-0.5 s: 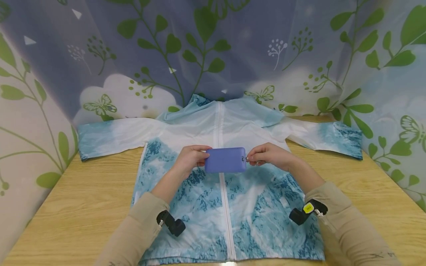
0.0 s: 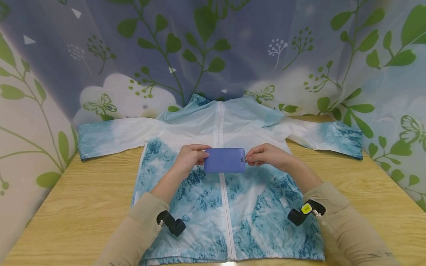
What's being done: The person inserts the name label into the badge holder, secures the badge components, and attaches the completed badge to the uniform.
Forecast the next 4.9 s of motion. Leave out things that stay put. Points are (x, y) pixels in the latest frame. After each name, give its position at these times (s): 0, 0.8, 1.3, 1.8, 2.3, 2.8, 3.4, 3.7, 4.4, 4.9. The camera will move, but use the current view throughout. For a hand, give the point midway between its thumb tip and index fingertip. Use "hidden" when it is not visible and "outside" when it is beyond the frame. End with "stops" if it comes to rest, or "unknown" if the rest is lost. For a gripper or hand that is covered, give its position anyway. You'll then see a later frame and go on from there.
blue badge holder: (224, 160) (223, 159) (233, 164) (224, 170) (221, 178) (224, 175) (224, 170) (225, 170) (230, 166) (230, 165)
metal badge clip with strap: (246, 159) (245, 157) (238, 154) (232, 157) (234, 159) (234, 147) (233, 139) (232, 138) (231, 135) (232, 134)
left hand: (210, 150) (209, 151) (212, 152) (230, 153) (231, 162) (230, 159) (228, 152) (230, 152) (232, 148) (232, 146)
right hand: (245, 159) (245, 157) (240, 154) (234, 156) (235, 157) (229, 150) (232, 143) (231, 140) (230, 136) (232, 135)

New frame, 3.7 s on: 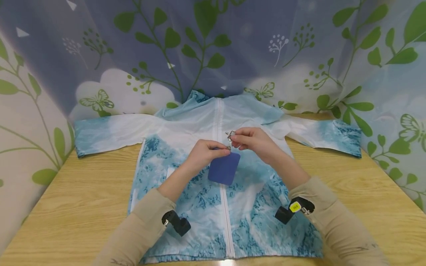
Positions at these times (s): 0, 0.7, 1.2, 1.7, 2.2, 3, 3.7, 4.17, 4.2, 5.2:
metal badge clip with strap: (231, 136) (231, 133) (232, 132) (230, 132) (228, 131) (230, 132) (233, 137) (232, 145) (232, 145) (231, 137)
left hand: (229, 150) (232, 146) (232, 144) (230, 145) (230, 145) (232, 145) (227, 146) (222, 151) (221, 152) (225, 136)

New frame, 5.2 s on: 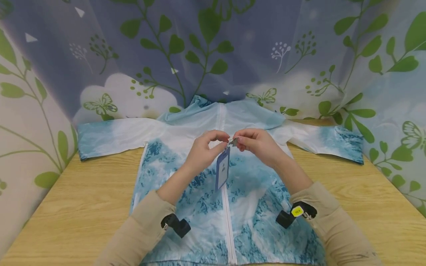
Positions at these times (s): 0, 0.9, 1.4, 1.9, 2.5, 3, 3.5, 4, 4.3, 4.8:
blue badge holder: (223, 168) (224, 156) (225, 162) (221, 163) (222, 163) (219, 160) (221, 162) stops
metal badge clip with strap: (234, 142) (232, 139) (232, 141) (229, 141) (227, 144) stops

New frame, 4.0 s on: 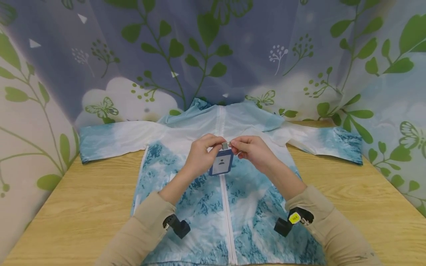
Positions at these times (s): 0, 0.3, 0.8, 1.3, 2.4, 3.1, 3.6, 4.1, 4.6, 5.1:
blue badge holder: (222, 163) (220, 163) (222, 163) (221, 161) (228, 152) (228, 156) (229, 159) stops
metal badge clip with strap: (225, 145) (225, 144) (225, 144) (228, 141) (231, 128) (231, 130) (232, 134) (230, 136) stops
left hand: (223, 143) (223, 141) (223, 140) (226, 137) (230, 125) (230, 126) (231, 131) (228, 134) stops
right hand: (230, 144) (230, 144) (231, 144) (232, 140) (250, 126) (246, 131) (241, 134) (240, 138) stops

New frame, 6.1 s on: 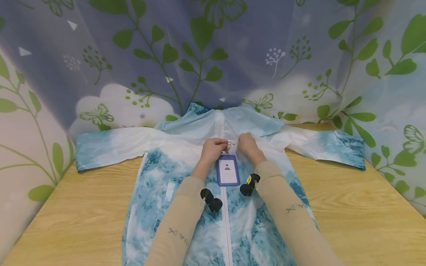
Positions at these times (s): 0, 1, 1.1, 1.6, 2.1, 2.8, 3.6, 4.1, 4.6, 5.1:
metal badge clip with strap: (229, 145) (232, 142) (233, 143) (235, 142) stops
left hand: (227, 142) (230, 141) (231, 141) (233, 140) stops

